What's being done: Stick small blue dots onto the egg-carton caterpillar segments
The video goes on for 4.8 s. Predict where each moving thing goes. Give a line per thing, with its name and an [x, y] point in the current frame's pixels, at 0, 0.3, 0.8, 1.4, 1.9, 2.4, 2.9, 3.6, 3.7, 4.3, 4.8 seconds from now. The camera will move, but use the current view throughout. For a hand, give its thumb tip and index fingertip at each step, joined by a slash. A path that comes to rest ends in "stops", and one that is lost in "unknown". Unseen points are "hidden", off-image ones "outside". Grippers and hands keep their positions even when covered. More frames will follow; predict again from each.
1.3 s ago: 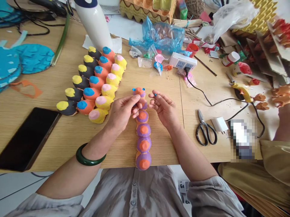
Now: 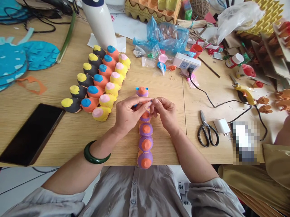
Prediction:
left hand: [150, 103]/[153, 101] [151, 100]/[153, 97] [149, 101]/[152, 101] [150, 99]/[152, 97] [149, 98]/[151, 97] [148, 98]/[149, 98] [149, 97]/[149, 106] [149, 98]/[151, 99] stops
right hand: [153, 98]/[151, 107] [154, 97]/[152, 107] [152, 98]/[150, 108] [152, 98]/[152, 106] [152, 97]/[152, 106] [152, 98]/[148, 103] [152, 98]/[150, 104] [151, 98]/[152, 104] [150, 99]/[152, 104] [152, 99]/[151, 99] [152, 100]/[152, 103]

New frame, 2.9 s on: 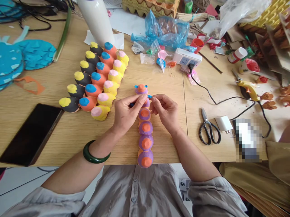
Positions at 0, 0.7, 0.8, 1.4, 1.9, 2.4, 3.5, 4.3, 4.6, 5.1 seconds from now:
small lump of blue clay: [131, 104] [132, 105] [132, 105] [131, 104] [131, 104] [129, 103] [132, 105] [131, 105] [132, 106] [127, 97]
left hand: [149, 95]/[149, 104] [148, 96]/[151, 96] [149, 97]/[150, 97] [147, 96]/[149, 97] [148, 97]/[150, 96] [145, 94]/[147, 94] [149, 98]/[150, 98] [148, 96]/[149, 97] [145, 93]/[150, 96] [140, 90]/[144, 92]
right hand: [151, 96]/[150, 102] [150, 95]/[152, 101] [150, 96]/[151, 102] [152, 96]/[150, 97] [151, 98]/[151, 101] [151, 98]/[148, 96] [147, 103]/[147, 106] [147, 100]/[147, 99] [149, 98]/[150, 101] [148, 96]/[153, 100]

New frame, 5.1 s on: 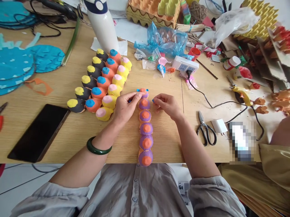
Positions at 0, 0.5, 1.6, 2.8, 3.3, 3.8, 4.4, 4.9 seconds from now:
small lump of blue clay: [130, 100] [132, 103] [135, 105] hidden hidden [135, 105] [135, 106] hidden
left hand: [142, 94]/[145, 96] [144, 98]/[146, 98] [148, 100]/[149, 101] [149, 103]/[149, 103] [145, 100]/[148, 101] [145, 100]/[148, 101] [146, 101]/[148, 101] [145, 98]/[140, 108]
right hand: [149, 100]/[154, 103] [147, 97]/[150, 103] [150, 99]/[152, 104] [149, 96]/[152, 102] [152, 95]/[156, 105] [150, 96]/[153, 103] [148, 98]/[151, 102] [160, 87]/[158, 99]

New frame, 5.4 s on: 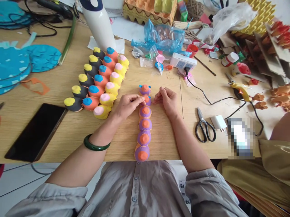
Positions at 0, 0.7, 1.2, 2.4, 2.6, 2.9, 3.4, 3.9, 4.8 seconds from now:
small lump of blue clay: hidden [137, 102] [147, 96] [148, 98] [147, 98] hidden hidden hidden hidden
small blue clay dot: hidden hidden hidden hidden hidden hidden [154, 89] [150, 95] [146, 95]
left hand: [145, 97]/[144, 104] [126, 77]/[149, 82] [148, 94]/[146, 98] [148, 94]/[145, 102] [149, 94]/[146, 103] [149, 96]/[146, 102] [140, 90]/[141, 88] [144, 94]/[145, 91] [147, 95]/[147, 99]
right hand: [161, 84]/[159, 96] [139, 104]/[137, 100] [147, 99]/[145, 96] [146, 100]/[144, 98] [147, 100]/[144, 99] [147, 99]/[145, 101] [156, 87]/[151, 91] [151, 91]/[151, 95] [147, 95]/[146, 95]

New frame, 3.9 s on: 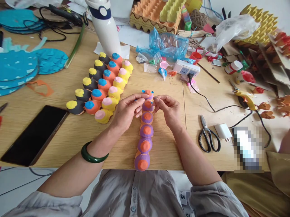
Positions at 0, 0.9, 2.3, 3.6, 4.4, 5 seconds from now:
small blue clay dot: [153, 101] [149, 101] [150, 102] [150, 102] [146, 103] [144, 103]
left hand: [146, 100]/[148, 97] [149, 101]/[149, 105] [149, 99]/[149, 104] [148, 103]/[149, 104] [149, 101]/[149, 103] [143, 100]/[143, 104]
right hand: [154, 98]/[154, 101] [150, 101]/[149, 101] [151, 101]/[151, 104] [151, 102]/[149, 102] [147, 104]/[148, 106] [161, 92]/[158, 100]

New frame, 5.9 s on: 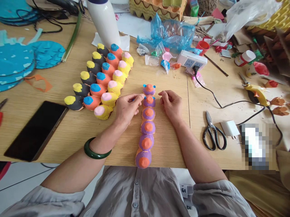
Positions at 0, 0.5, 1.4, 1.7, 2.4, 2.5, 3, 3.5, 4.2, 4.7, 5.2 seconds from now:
small lump of blue clay: hidden [133, 99] [135, 99] [135, 99] [136, 98] [136, 98] [136, 97] [136, 96] [133, 92] [145, 93] [151, 96]
left hand: [145, 96]/[143, 101] [144, 96]/[142, 100] [146, 97]/[142, 100] [146, 97]/[143, 100] [141, 93]/[140, 99] [141, 95]/[140, 98] [143, 100]/[142, 95] [144, 99]/[144, 94] [140, 94]/[139, 89] [149, 93]/[149, 84] [150, 94]/[153, 88]
right hand: [161, 88]/[158, 97] [160, 89]/[158, 97] [159, 90]/[157, 94] [157, 93]/[155, 89] [161, 90]/[160, 88] [162, 89]/[160, 88] [162, 89]/[159, 88] [157, 95]/[153, 96] [161, 92]/[158, 92] [154, 99]/[151, 92] [154, 97]/[151, 97]

